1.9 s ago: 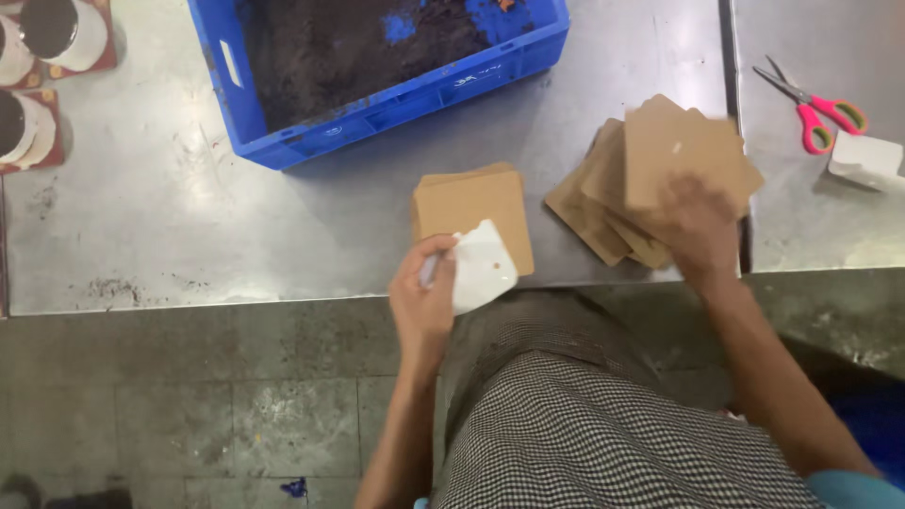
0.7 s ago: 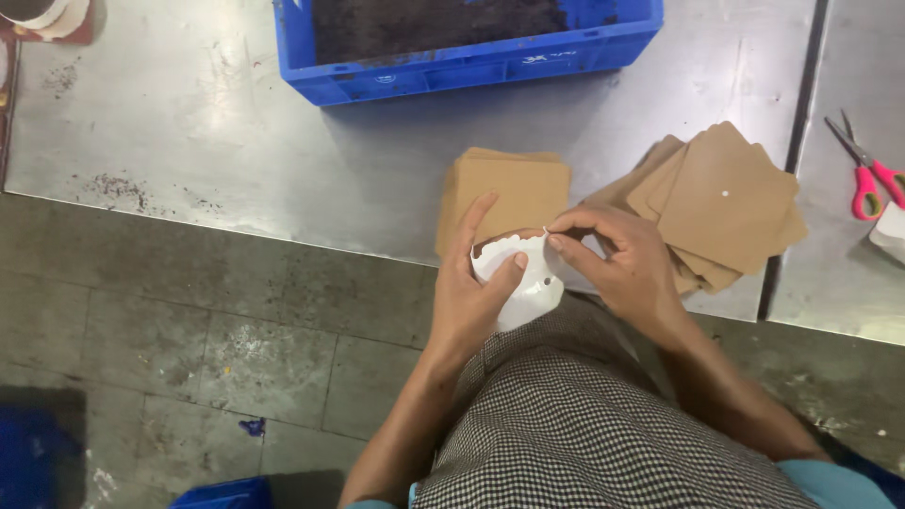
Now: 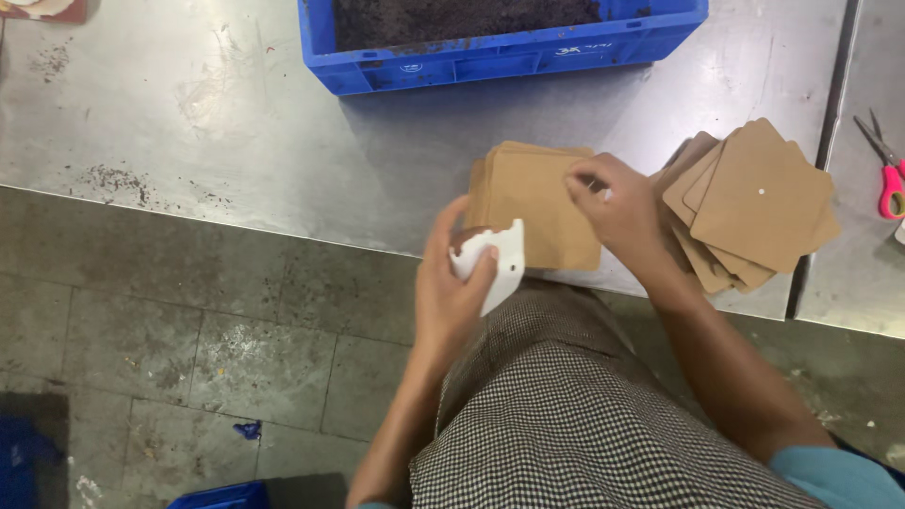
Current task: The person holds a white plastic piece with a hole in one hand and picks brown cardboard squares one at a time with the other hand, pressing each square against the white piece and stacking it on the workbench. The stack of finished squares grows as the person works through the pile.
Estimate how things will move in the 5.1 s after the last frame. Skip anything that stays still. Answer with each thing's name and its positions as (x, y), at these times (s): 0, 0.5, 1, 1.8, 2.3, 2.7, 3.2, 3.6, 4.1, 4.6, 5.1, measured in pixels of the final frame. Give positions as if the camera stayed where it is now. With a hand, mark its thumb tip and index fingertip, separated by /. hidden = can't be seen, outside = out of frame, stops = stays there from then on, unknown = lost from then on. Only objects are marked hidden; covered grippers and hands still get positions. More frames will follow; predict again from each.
white plastic sheet with a hole: (495, 264) (451, 266) (457, 254) (536, 253) (543, 237) (512, 220) (499, 240) (427, 238) (444, 227) (505, 212) (621, 217)
brown cardboard square: (544, 208) (544, 208) (549, 218) (756, 199) (756, 199) (756, 199) (756, 199) (756, 199) (756, 199) hidden hidden
brown cardboard square: hidden hidden hidden (529, 194) (529, 194) (529, 194) (529, 194) (529, 194) (535, 209) (762, 193) (767, 200)
left hand: (492, 253)/(464, 199) (446, 250)/(409, 213) (448, 238)/(417, 200) (535, 239)/(500, 180) (504, 235)/(508, 219) (508, 230)/(508, 204) (492, 238)/(494, 219) (400, 233)/(397, 221) (412, 220)/(411, 202) (463, 205)/(460, 181) (583, 216)/(577, 192)
right hand: (567, 188)/(569, 181) (562, 222)/(552, 208) (554, 284)/(545, 226) (658, 256)/(655, 231) (582, 227)/(587, 217) (519, 220)/(520, 204) (544, 210)/(542, 198) (552, 212)/(554, 207) (534, 284)/(541, 215) (745, 237)/(725, 216) (724, 251)/(732, 238)

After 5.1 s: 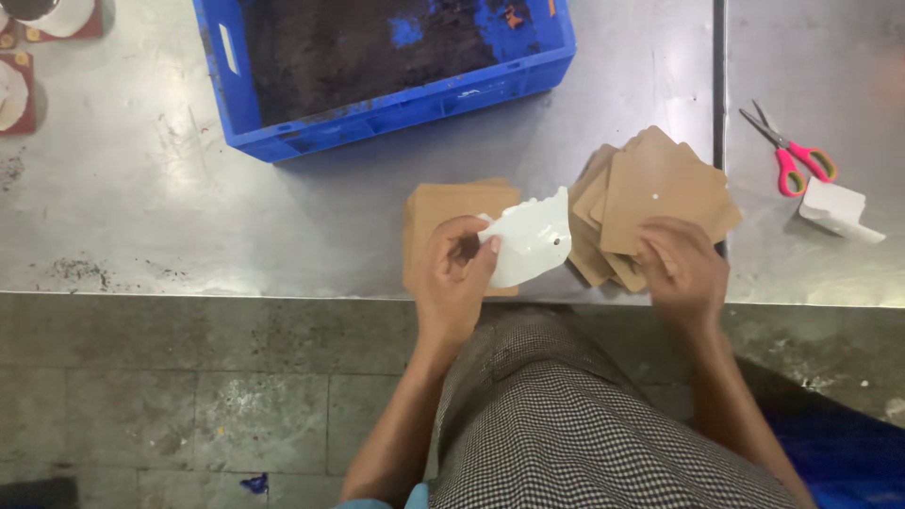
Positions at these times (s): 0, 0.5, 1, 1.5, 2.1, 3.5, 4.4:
white plastic sheet with a hole: (527, 239) (540, 242) (436, 262) (315, 271) (362, 255) (431, 254) (341, 274)
brown cardboard square: (461, 212) (461, 212) (461, 212) (461, 212) (497, 241) (658, 197) (658, 197)
left hand: (494, 244)/(485, 223) (538, 259)/(530, 229) (421, 263)/(418, 235) (297, 275)/(287, 251) (333, 254)/(335, 236) (438, 263)/(420, 220) (324, 276)/(299, 249)
right hand: (639, 249)/(643, 236) (553, 250)/(555, 234) (500, 222)/(499, 209) (495, 253)/(483, 238) (548, 282)/(526, 261) (456, 255)/(453, 242) (500, 240)/(491, 218)

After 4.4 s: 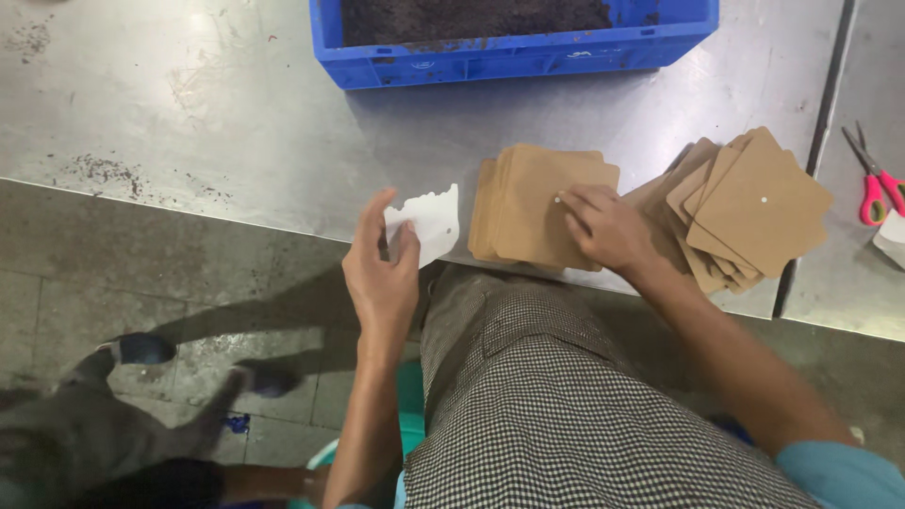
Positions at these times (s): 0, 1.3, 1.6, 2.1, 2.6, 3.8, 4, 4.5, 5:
white plastic sheet with a hole: (427, 226) (536, 230) (518, 224) (503, 243) (435, 230) (464, 217) (467, 216) (472, 210) (523, 227)
brown cardboard square: hidden (562, 195) (562, 195) (562, 195) (562, 195) (562, 195) (569, 210) (589, 224) (789, 209)
left hand: (409, 225)/(387, 191) (513, 223)/(506, 194) (519, 225)/(512, 190) (498, 237)/(493, 195) (416, 230)/(395, 192) (440, 218)/(447, 205) (442, 213)/(450, 196) (452, 204)/(449, 189) (510, 221)/(492, 200)
right hand: (569, 218)/(564, 194) (626, 230)/(631, 219) (541, 229)/(543, 210) (537, 228)/(539, 217) (562, 210)/(559, 200) (557, 276)/(536, 236) (560, 271)/(535, 240) (577, 279)/(557, 264) (726, 268)/(735, 239)

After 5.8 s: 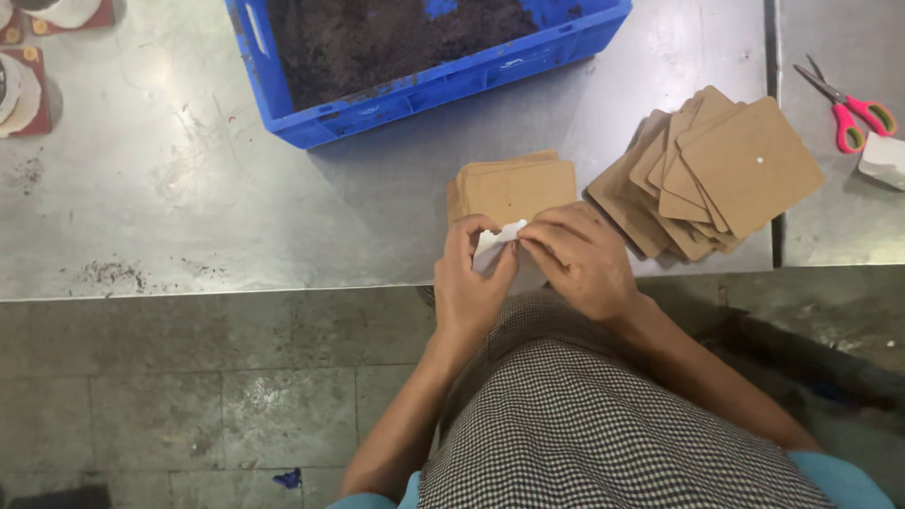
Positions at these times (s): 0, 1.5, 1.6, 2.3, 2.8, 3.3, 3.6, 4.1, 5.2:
white plastic sheet with a hole: (502, 246) (434, 259) (437, 256) (538, 237) (514, 230) (470, 245) (456, 250) (413, 266) (446, 238)
brown cardboard square: (519, 201) (525, 225) (525, 226) (749, 159) (737, 160) (737, 160) (737, 160) (737, 160) hidden
left hand: (512, 246)/(491, 225) (419, 252)/(400, 237) (422, 249)/(403, 237) (516, 233)/(505, 228) (509, 234)/(495, 212) (474, 246)/(449, 208) (439, 258)/(417, 223) (398, 273)/(370, 244) (427, 245)/(402, 212)
right hand: (524, 241)/(527, 229) (543, 280)/(515, 245) (551, 276)/(523, 249) (676, 216)/(679, 205) (536, 230)/(539, 217) (492, 237)/(489, 221) (514, 189)/(514, 179) (527, 212)/(526, 204) (549, 257)/(524, 224)

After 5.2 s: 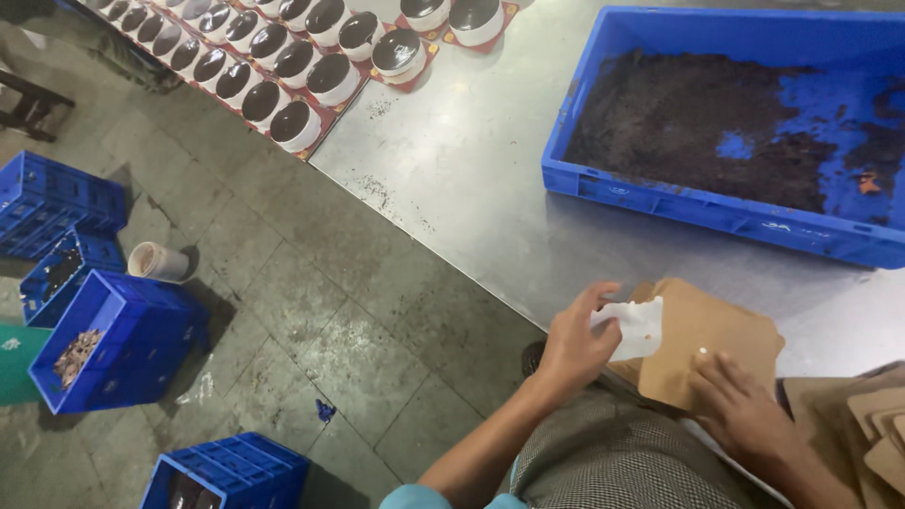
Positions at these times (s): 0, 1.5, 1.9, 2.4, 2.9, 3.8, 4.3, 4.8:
white plastic sheet with a hole: (635, 327) (691, 365) (636, 346) (581, 319) (601, 310) (720, 389) (687, 361) (622, 343)
brown cardboard square: (706, 351) outside outside outside outside hidden hidden hidden
brown cardboard square: hidden (715, 333) (715, 333) (715, 333) (708, 356) outside stops
left hand: (615, 321)/(613, 284) (694, 369)/(693, 339) (624, 337)/(625, 309) (572, 310)/(566, 284) (592, 299)/(590, 272) (711, 372)/(729, 340) (681, 362)/(700, 323) (609, 338)/(620, 304)
right hand: (698, 417)/(693, 371) (721, 374)/(731, 362) (741, 344)/(746, 338) (708, 374)/(703, 362) (670, 422)/(676, 377) (814, 437)/(826, 433) (718, 368)/(724, 357) (730, 339)/(734, 335)

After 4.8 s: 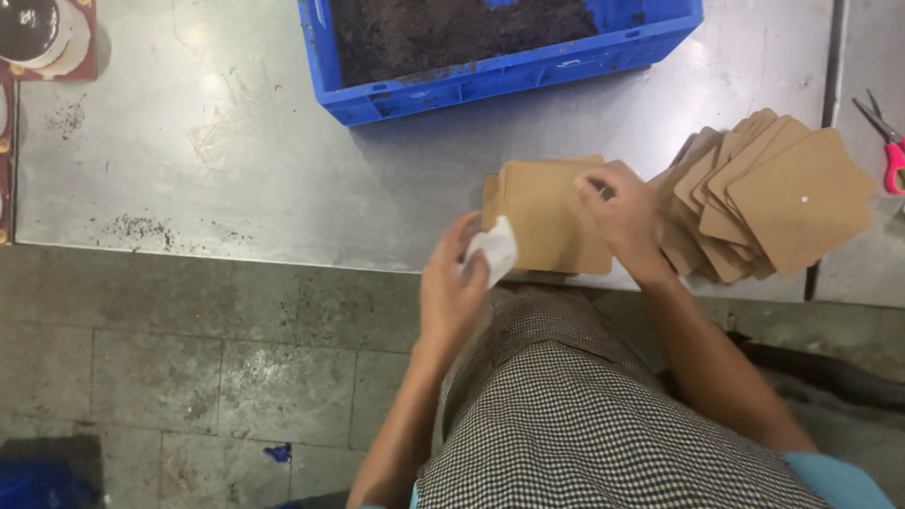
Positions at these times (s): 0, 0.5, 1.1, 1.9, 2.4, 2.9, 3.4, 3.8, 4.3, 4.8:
white plastic sheet with a hole: (493, 252) (456, 252) (468, 224) (479, 250) (563, 260) (554, 263) (543, 265) (550, 268) (514, 271) (447, 271)
brown cardboard square: (556, 215) (556, 215) (556, 215) (633, 232) (799, 192) (793, 192) (804, 187) (787, 184) stops
left hand: (480, 255)/(472, 214) (440, 247)/(430, 212) (471, 204)/(454, 158) (466, 243)/(457, 211) (550, 246)/(558, 224) (541, 249)/(547, 225) (531, 250)/(534, 223) (537, 257)/(543, 216) (498, 268)/(504, 227) (431, 262)/(416, 230)
right hand: (577, 189)/(578, 182) (563, 243)/(540, 213) (545, 244)/(541, 212) (672, 262)/(654, 240) (746, 245)/(761, 228) (763, 204)/(791, 175) (783, 221)/(789, 209) (581, 248)/(583, 234) (536, 253)/(538, 241) (549, 213)/(551, 204)

